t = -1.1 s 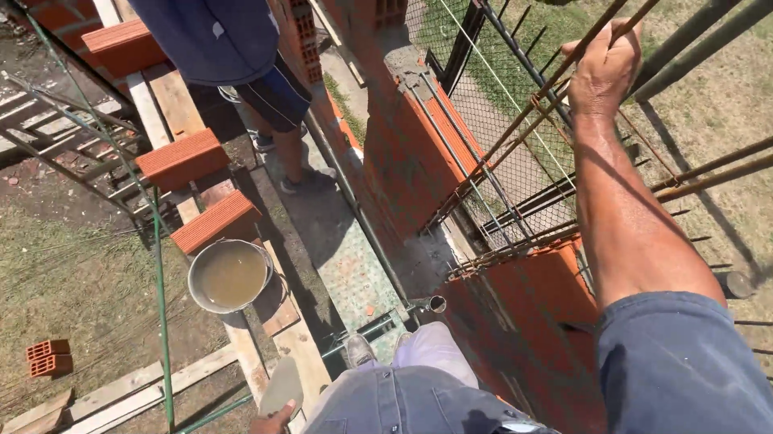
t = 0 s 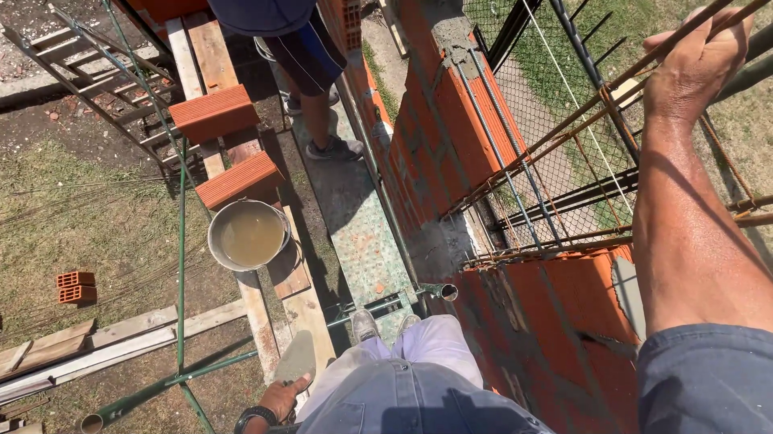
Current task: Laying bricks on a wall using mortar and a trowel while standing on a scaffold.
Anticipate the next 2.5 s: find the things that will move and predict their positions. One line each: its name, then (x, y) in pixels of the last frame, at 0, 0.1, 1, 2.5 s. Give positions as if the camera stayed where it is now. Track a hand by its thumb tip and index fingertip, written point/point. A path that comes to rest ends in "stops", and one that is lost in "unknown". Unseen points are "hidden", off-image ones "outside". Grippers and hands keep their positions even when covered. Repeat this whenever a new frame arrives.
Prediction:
left hand: (311, 372)/(281, 382) (311, 375)/(283, 383) (316, 372)/(290, 385) (317, 376)/(299, 395)

